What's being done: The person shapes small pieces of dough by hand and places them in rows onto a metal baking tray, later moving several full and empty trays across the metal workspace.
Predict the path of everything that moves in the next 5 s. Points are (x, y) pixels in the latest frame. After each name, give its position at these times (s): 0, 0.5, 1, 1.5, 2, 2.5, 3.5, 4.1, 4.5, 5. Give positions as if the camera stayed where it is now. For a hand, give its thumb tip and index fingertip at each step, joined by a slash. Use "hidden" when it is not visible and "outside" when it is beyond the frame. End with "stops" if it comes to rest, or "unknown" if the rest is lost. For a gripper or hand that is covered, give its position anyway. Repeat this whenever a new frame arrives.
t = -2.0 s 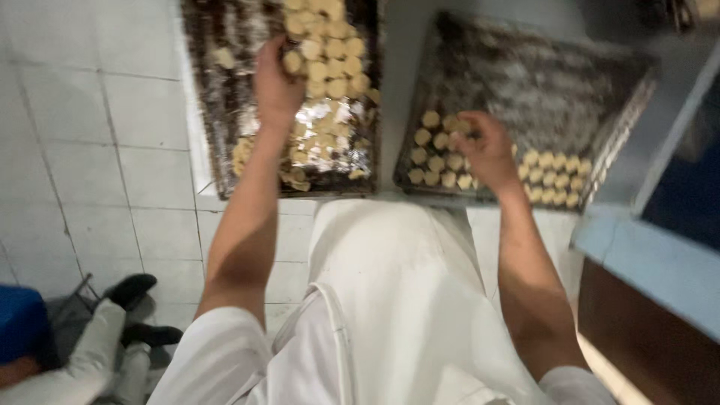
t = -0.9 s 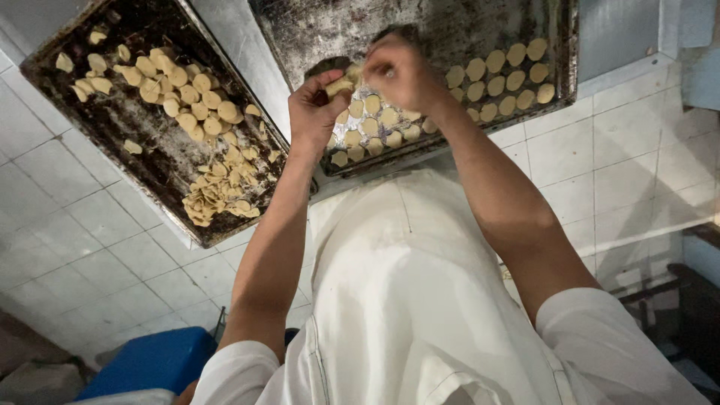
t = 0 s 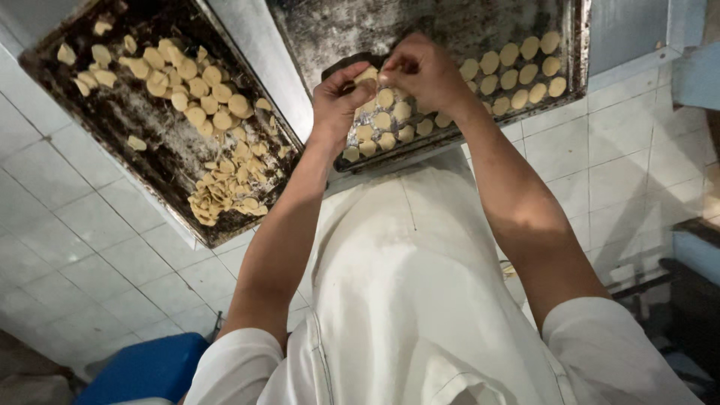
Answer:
stack of dough discs: (364, 77) (331, 79) (324, 85) (340, 85) (362, 79) (364, 79) (383, 75) (398, 67) (408, 72) (434, 60)
left hand: (369, 83)/(364, 65) (340, 88)/(331, 67) (331, 90)/(327, 74) (347, 94)/(344, 75) (366, 85)/(364, 69) (365, 84)/(364, 68) (389, 85)/(388, 65) (401, 77)/(399, 59) (409, 78)/(408, 60) (434, 71)/(437, 49)
right hand: (388, 77)/(400, 71) (369, 67)/(370, 55) (335, 85)/(336, 69) (403, 55)/(413, 57) (376, 82)/(383, 75) (381, 85)/(388, 79) (401, 80)/(406, 75) (411, 72)/(419, 66) (419, 71)/(429, 66) (461, 55)/(469, 57)

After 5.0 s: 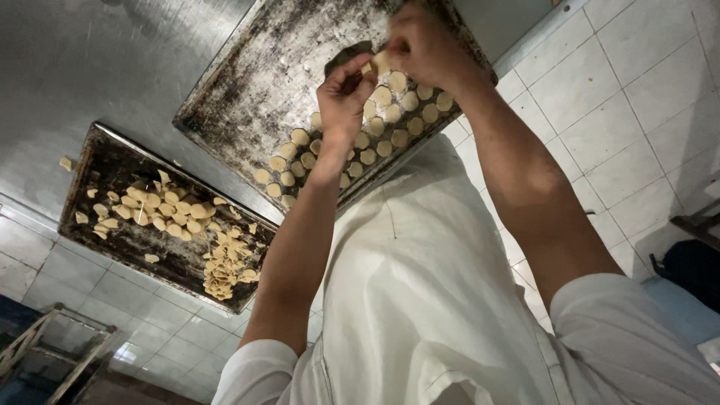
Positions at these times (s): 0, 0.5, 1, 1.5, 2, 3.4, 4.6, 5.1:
stack of dough discs: (368, 68) (374, 58) (347, 73) (259, 148) (266, 132) hidden hidden hidden
stack of dough discs: hidden hidden hidden hidden (197, 215) (222, 201) (273, 126) (286, 117)
left hand: (372, 77)/(366, 57) (378, 70)/(372, 46) (353, 83)/(346, 82) (267, 155)/(268, 157) (269, 141)/(270, 136) (225, 204)/(200, 206) (278, 129)/(269, 115) (290, 116)/(285, 103)
right hand: (390, 52)/(399, 50) (398, 47)/(404, 39) (359, 72)/(367, 67) (279, 127)/(289, 120) (273, 132)/(285, 122) (309, 100)/(313, 94) (296, 101)/(303, 95) (307, 92)/(316, 87)

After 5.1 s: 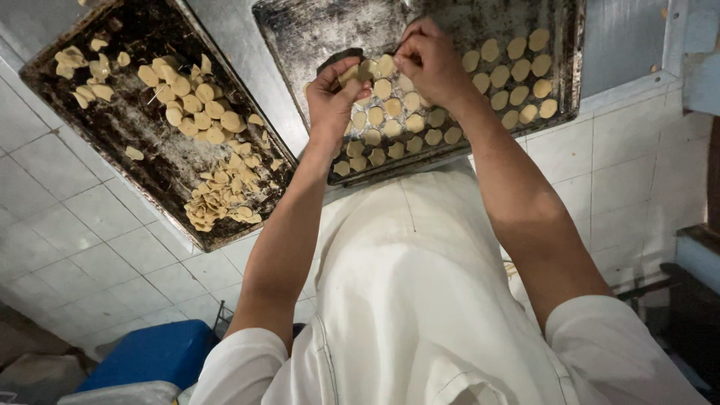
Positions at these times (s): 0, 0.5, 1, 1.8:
stack of dough discs: (350, 75) (353, 63) (385, 56) (392, 56)
left hand: (361, 77)/(359, 60) (355, 67)/(358, 71) (396, 68)/(395, 42) (401, 65)/(400, 44)
right hand: (390, 60)/(399, 60) (399, 53)/(414, 51) (406, 58)/(421, 54) (413, 57)/(426, 52)

